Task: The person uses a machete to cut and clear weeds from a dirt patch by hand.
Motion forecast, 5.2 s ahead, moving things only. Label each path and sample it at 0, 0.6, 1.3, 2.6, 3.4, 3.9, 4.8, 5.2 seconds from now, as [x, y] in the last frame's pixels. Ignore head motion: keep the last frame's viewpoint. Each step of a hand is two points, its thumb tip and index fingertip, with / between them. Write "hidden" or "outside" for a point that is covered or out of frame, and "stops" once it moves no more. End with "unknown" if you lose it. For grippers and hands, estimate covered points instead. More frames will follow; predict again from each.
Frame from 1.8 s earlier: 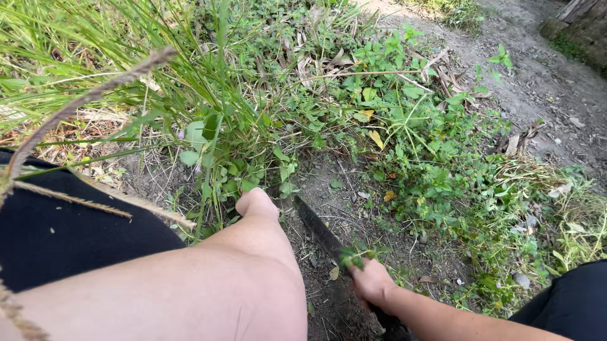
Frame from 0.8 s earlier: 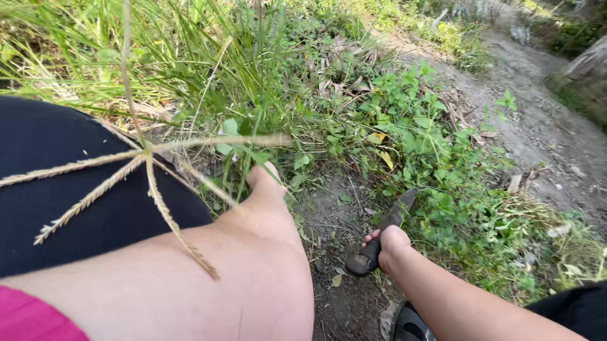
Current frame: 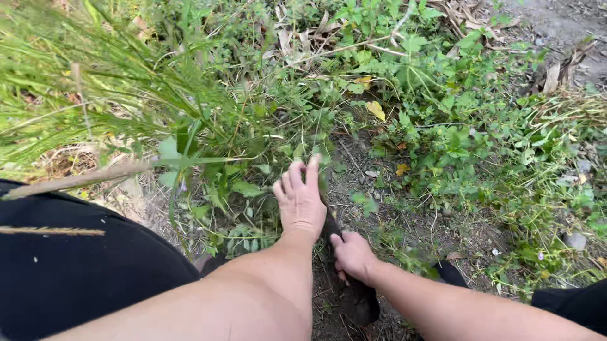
dark-bladed machete: [340, 248] [367, 218] [376, 214] [370, 196] [309, 249] [331, 229] [336, 220] [317, 237]
clump of tall grass and leafy weeds: [204, 133] [212, 125] [202, 131] [183, 134] [176, 131] [183, 130] stops
left hand: [313, 199]/[317, 161] [295, 181]/[275, 161] [288, 192]/[277, 180] [243, 181]/[242, 181] [236, 176]/[236, 180] [242, 177]/[239, 179] stops
right hand: [334, 238]/[336, 251] [369, 213]/[359, 228] [378, 206]/[374, 225] [375, 193]/[358, 207] [310, 232]/[315, 253] [327, 234]/[325, 242] [335, 215]/[335, 237] [318, 231]/[324, 249]

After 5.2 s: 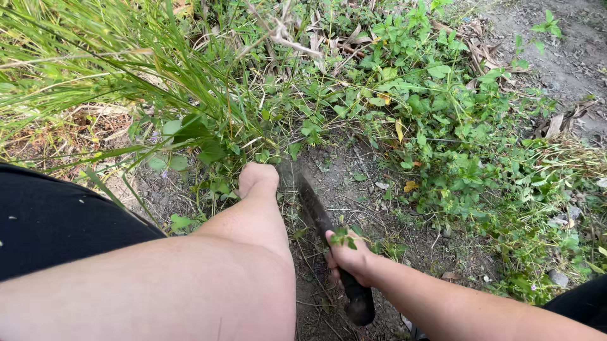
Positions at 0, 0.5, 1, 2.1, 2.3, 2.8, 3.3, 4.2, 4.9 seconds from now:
dark-bladed machete: [328, 239] [319, 246] [364, 235] [356, 237] [307, 252] [364, 252] [357, 209] [328, 256] [325, 249]
clump of tall grass and leafy weeds: [216, 116] [217, 116] [243, 127] [210, 92] [194, 92] [196, 94] [198, 69] [217, 116] [231, 115]
left hand: [263, 170]/[257, 173] [265, 171]/[260, 174] [301, 172]/[295, 174] [253, 148]/[244, 154] [248, 161]/[236, 166] [248, 165]/[233, 169] [211, 126]/[221, 135] [298, 197]/[318, 190] [300, 200]/[302, 188]
right hand: [330, 233]/[333, 251] [319, 239]/[323, 266] [361, 231]/[356, 244] [356, 229]/[349, 249] [300, 245]/[312, 268] [356, 247]/[358, 261] [355, 211]/[348, 214] [326, 250]/[327, 268] [320, 256]/[327, 272]

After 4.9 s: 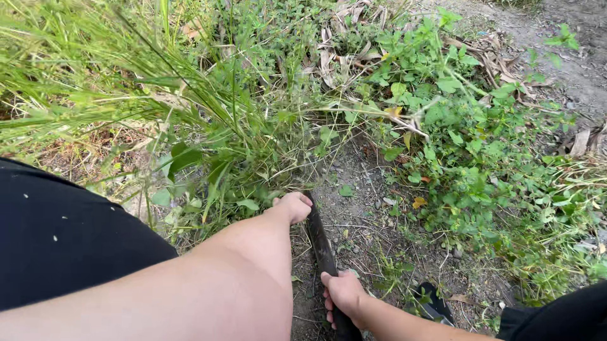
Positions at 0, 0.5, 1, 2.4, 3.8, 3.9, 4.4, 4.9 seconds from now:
dark-bladed machete: [327, 267] [324, 264] [351, 229] [342, 261] [337, 242] [356, 229] [333, 243] [291, 273]
clump of tall grass and leafy weeds: [237, 133] [236, 132] [225, 131] [244, 136] [211, 121] [213, 120] [210, 125] [215, 128]
left hand: [304, 216]/[307, 204] [300, 184]/[294, 177] [271, 178]/[269, 178] [296, 209]/[300, 179] [238, 168]/[241, 165] [234, 172]/[238, 168] [232, 180]/[237, 180] [236, 178]/[229, 184]
right hand: [322, 274]/[328, 292] [321, 273]/[327, 292] [350, 223]/[335, 241] [341, 258]/[337, 280] [338, 234]/[332, 260] [341, 232]/[338, 239] [336, 230]/[327, 255] [287, 261]/[293, 286]

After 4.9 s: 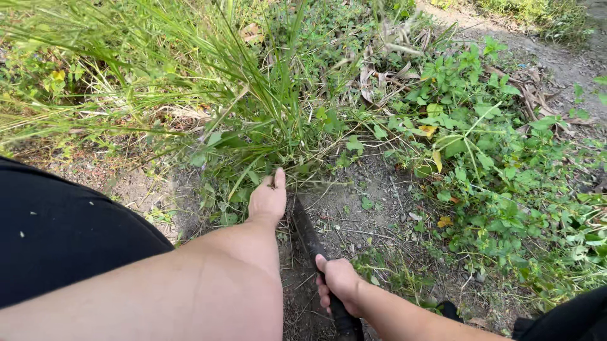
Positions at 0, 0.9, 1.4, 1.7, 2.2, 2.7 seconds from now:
dark-bladed machete: [321, 265] [366, 254] [392, 225] [318, 271] [314, 250] [377, 223]
clump of tall grass and leafy weeds: [266, 123] [279, 134] [264, 117] [260, 117] [266, 103] [266, 97]
left hand: [281, 171]/[270, 176] [316, 195]/[298, 177] [278, 173]/[286, 174] [265, 168]/[269, 169] [260, 149]/[263, 150] [262, 139]/[263, 143]
right hand: [318, 254]/[321, 278] [361, 249]/[358, 265] [394, 221]/[378, 234] [316, 266]/[323, 290] [311, 240]/[315, 263] [377, 223]/[366, 225]

